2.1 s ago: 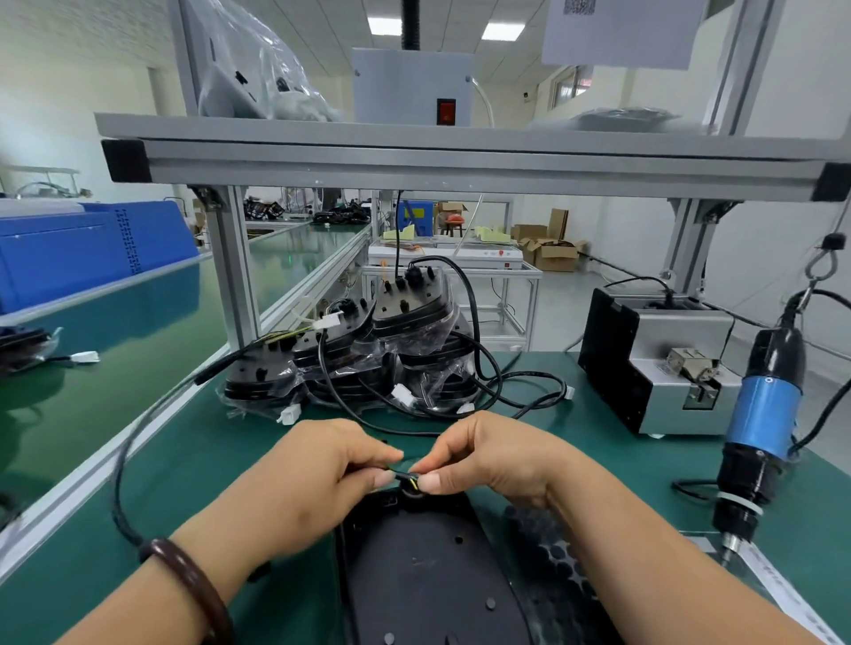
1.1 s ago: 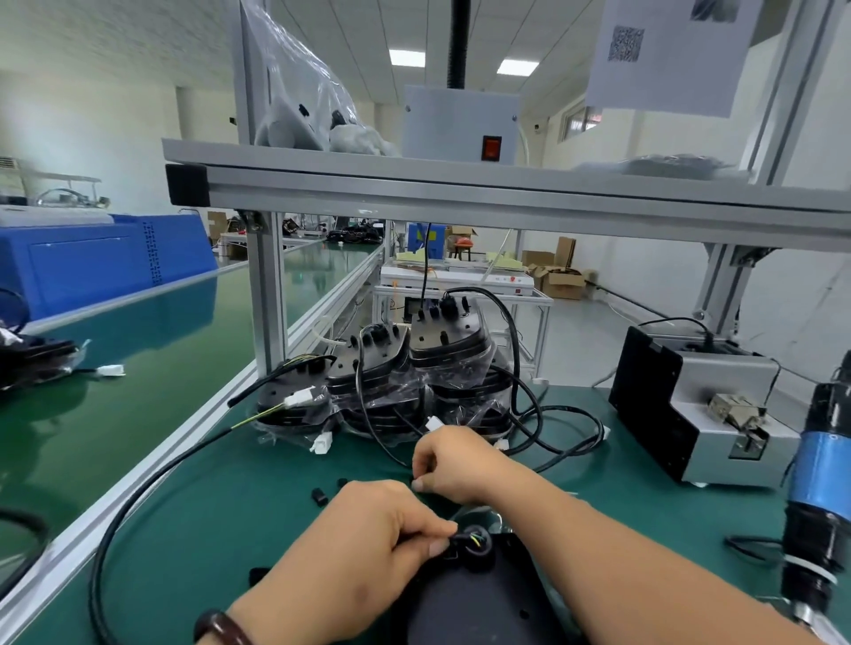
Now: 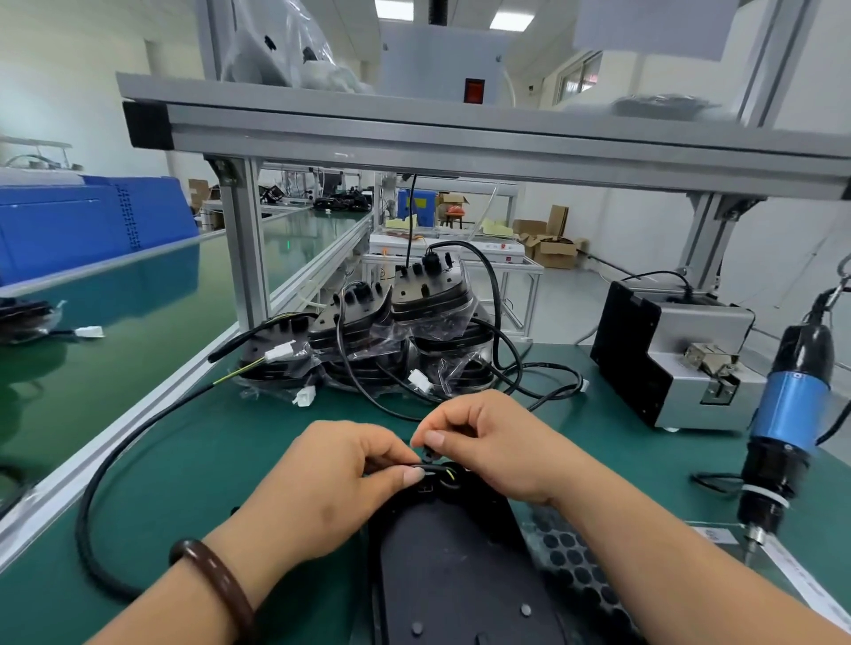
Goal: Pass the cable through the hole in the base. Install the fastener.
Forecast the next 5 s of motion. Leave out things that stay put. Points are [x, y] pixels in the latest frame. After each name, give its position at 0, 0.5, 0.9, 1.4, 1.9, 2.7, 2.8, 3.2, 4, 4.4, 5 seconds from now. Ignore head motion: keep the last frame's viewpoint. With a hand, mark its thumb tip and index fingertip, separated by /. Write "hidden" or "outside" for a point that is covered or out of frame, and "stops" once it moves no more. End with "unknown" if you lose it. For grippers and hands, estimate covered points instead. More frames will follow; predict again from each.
black cable with white connector: [82, 525] [84, 525] [84, 524] [84, 524] [146, 436] [83, 536] [85, 533] [109, 499] [86, 537] stops
small black cable clamp: [431, 460] [430, 463] [428, 465] [426, 471] hidden hidden hidden hidden [425, 477] stops
left hand: [422, 471]/[425, 471] [419, 471]/[418, 471] [420, 470]/[418, 462] [416, 470]/[436, 456] [446, 497]/[445, 473] [435, 497]/[432, 470] [434, 495]/[433, 470] [434, 500]/[433, 471] [433, 494]/[438, 450] [433, 491]/[435, 452] [429, 483]/[430, 430]
right hand: [421, 434]/[412, 448] [424, 441]/[409, 450] [422, 455]/[420, 464] [423, 461]/[430, 472] [602, 441]/[616, 453] [569, 428]/[577, 444] [557, 434]/[564, 449] [544, 435]/[536, 440] [415, 459]/[420, 467] [416, 463]/[423, 480] [415, 454]/[421, 467]

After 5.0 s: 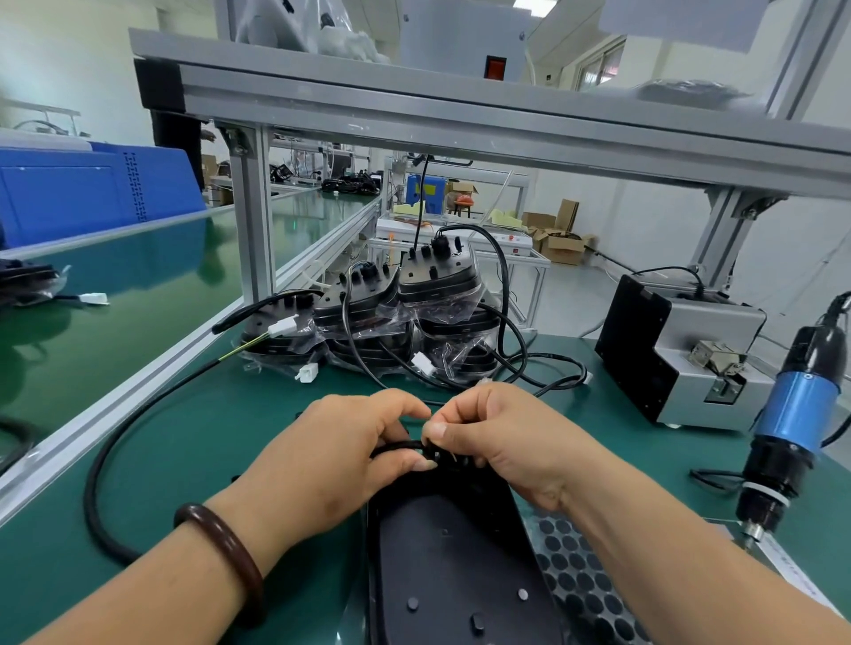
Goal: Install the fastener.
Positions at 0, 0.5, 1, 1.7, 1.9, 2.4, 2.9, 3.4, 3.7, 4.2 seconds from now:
black cable with white connector: [89, 492] [91, 493] [99, 481] [103, 490] [96, 498] [47, 430] [50, 481] [64, 505] [57, 505] [59, 515]
left hand: [430, 462]/[433, 410] [434, 456]/[441, 405] [426, 430]/[436, 417] [427, 423]/[429, 417] [406, 450]/[421, 444] [409, 440]/[435, 437] [423, 468]/[442, 445] [405, 446]/[434, 443] [402, 448]/[436, 441] [449, 467]/[446, 438]
right hand: [417, 432]/[423, 445] [420, 448]/[418, 433] [421, 442]/[431, 418] [428, 446]/[426, 454] [429, 455]/[432, 461] [433, 460]/[443, 469] [433, 451]/[433, 456] [436, 452]/[434, 459] [439, 462]/[450, 476] [458, 472]/[455, 475]

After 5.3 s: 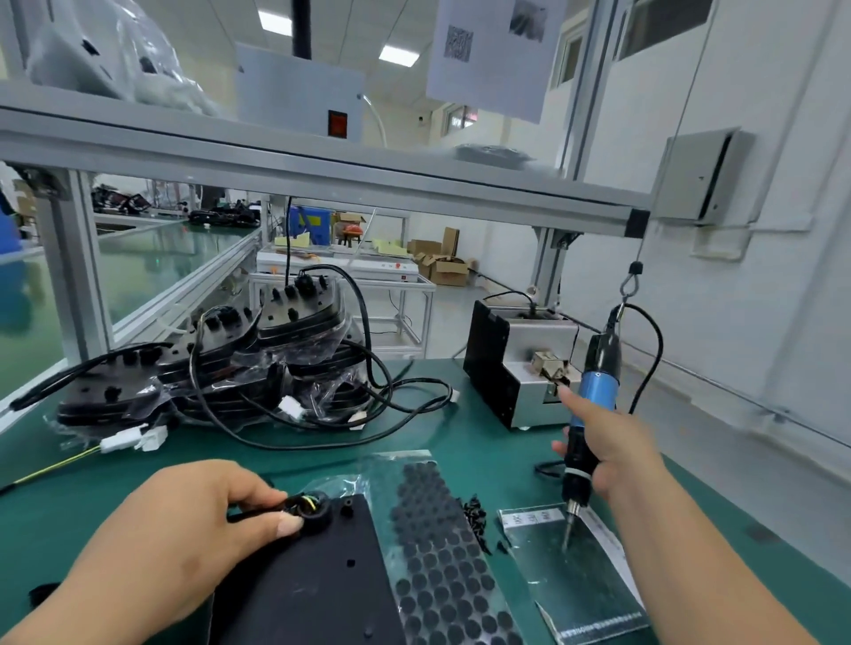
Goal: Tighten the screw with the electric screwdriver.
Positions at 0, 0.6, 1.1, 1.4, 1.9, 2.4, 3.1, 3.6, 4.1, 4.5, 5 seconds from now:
black cable with white connector: [16, 484] outside outside outside outside outside outside outside outside outside outside
blue and black electric screwdriver: [594, 399] [543, 346] [337, 300] [276, 329] [266, 334] [243, 331] [233, 337] [237, 338] [249, 338] [251, 339] [470, 302]
left hand: [307, 531]/[302, 494] [304, 521]/[285, 512] [304, 517]/[289, 492] [306, 514]/[290, 489] [307, 514]/[294, 483] [303, 520]/[303, 487] [304, 522]/[302, 487] [307, 527]/[307, 485] [307, 523]/[307, 489] [308, 518]/[303, 481] [310, 522]/[313, 465]
right hand: [555, 385]/[577, 412] [509, 336]/[535, 346] [321, 297]/[354, 285] [280, 337]/[312, 308] [281, 338]/[310, 319] [248, 347]/[257, 320] [249, 354]/[253, 316] [250, 360]/[260, 341] [249, 362]/[248, 328] [245, 363]/[250, 337] [449, 319]/[471, 309]

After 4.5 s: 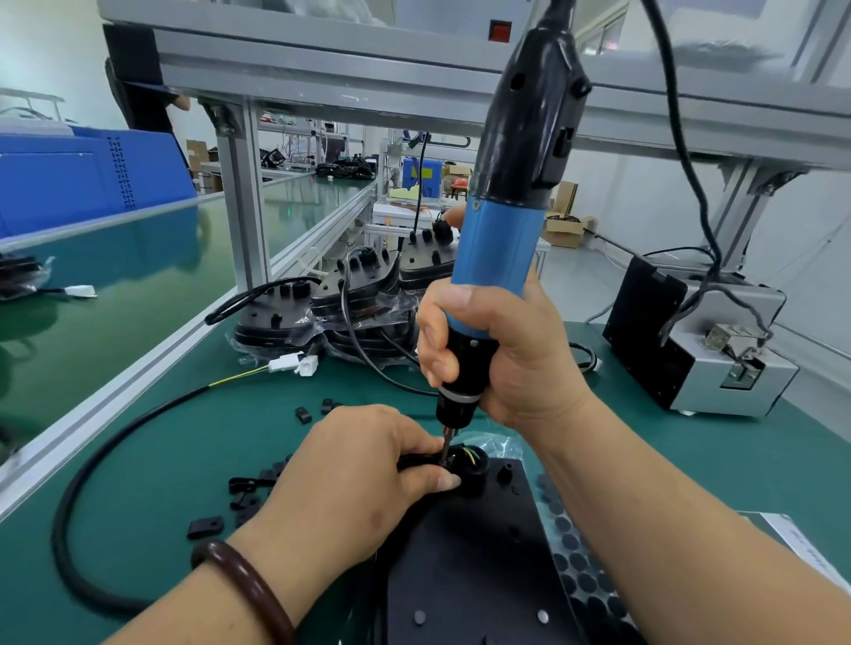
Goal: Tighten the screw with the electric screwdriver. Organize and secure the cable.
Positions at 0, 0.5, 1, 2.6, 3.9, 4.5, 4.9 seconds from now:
black cable with white connector: [60, 529] [118, 440] [278, 393] [373, 375] stops
blue and black electric screwdriver: [495, 255] [716, 248] [755, 363] [829, 395] stops
clear sheet of black round pads: [577, 552] [577, 552] [577, 552] [584, 554] [629, 537] [623, 520] [635, 520]
left hand: [463, 469]/[453, 429] [466, 473]/[474, 416] [470, 482]/[482, 444] [547, 420]/[526, 428] [582, 440]/[597, 409] [589, 399]/[595, 365] [614, 397]/[628, 355]
right hand: [433, 295]/[421, 271] [647, 268]/[669, 259] [700, 367]/[719, 364] [566, 455]/[570, 474] [605, 414]/[618, 389] [603, 397]/[591, 402] [620, 394]/[603, 405]

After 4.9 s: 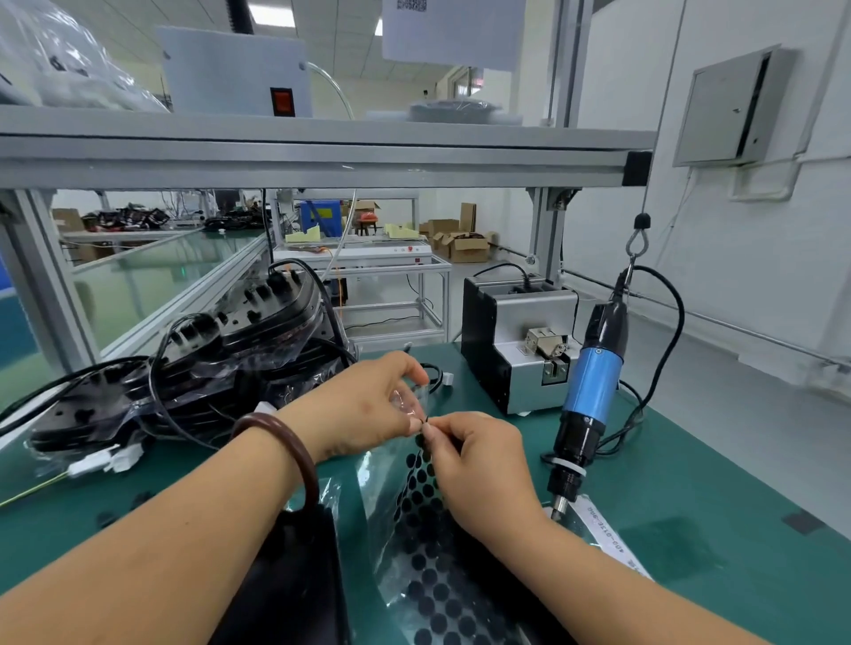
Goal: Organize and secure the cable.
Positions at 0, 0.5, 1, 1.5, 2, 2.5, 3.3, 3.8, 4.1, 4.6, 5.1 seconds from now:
clear sheet of black round pads: [428, 548] [429, 550] [450, 621] stops
black round adhesive pad: [424, 423] [425, 426] [442, 412] [422, 418] [386, 416] [358, 428] [300, 575] [297, 588] [298, 582] hidden hidden
left hand: [423, 424]/[432, 381] [423, 425]/[429, 379] [402, 405]/[431, 355] [395, 415]/[414, 365] [351, 425]/[377, 389] [296, 448]/[322, 410] [237, 595]/[246, 555] [233, 595]/[225, 576] [233, 595]/[222, 582] [234, 637]/outside outside
right hand: [426, 421]/[416, 434] [432, 424]/[426, 440] [446, 413]/[435, 431] [425, 424]/[412, 436] [395, 409]/[382, 422] [359, 419]/[366, 451] [302, 566]/[306, 586] [300, 571]/[310, 592] [289, 574]/[309, 592] [303, 564]/[301, 610] [301, 539]/[319, 579]

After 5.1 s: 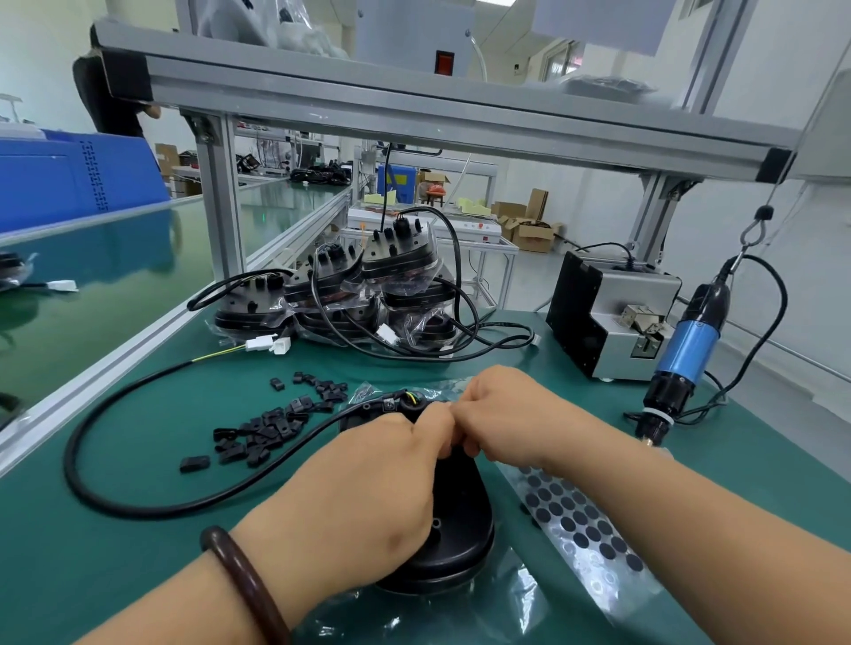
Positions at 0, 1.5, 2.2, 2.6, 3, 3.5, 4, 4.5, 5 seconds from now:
black oval plastic base: [445, 500] [445, 500] [445, 500] [445, 500] [445, 500] [445, 500] [420, 490] [337, 403] [56, 363]
black cable with white connector: [70, 463] [95, 499] [186, 330] [496, 278] [539, 408] [505, 474] [482, 475] [352, 435] [94, 398]
clear plastic bag: [452, 612] [452, 612] [452, 612] [452, 612] [452, 612] [452, 612] [511, 570] [330, 509] [82, 474]
left hand: [425, 463]/[449, 451] [151, 346]/[161, 337] [229, 105]/[259, 79] [430, 113]/[463, 134] [333, 315]/[338, 340] [334, 407]/[328, 390] [367, 449]/[383, 446] [276, 377]/[242, 350] outside
right hand: [451, 412]/[458, 445] [436, 379]/[453, 422] [323, 292]/[311, 279] [485, 264]/[455, 263] [532, 386]/[506, 387] [507, 441]/[499, 467] [476, 450]/[500, 493] [388, 372]/[384, 353] [129, 336]/[135, 314]

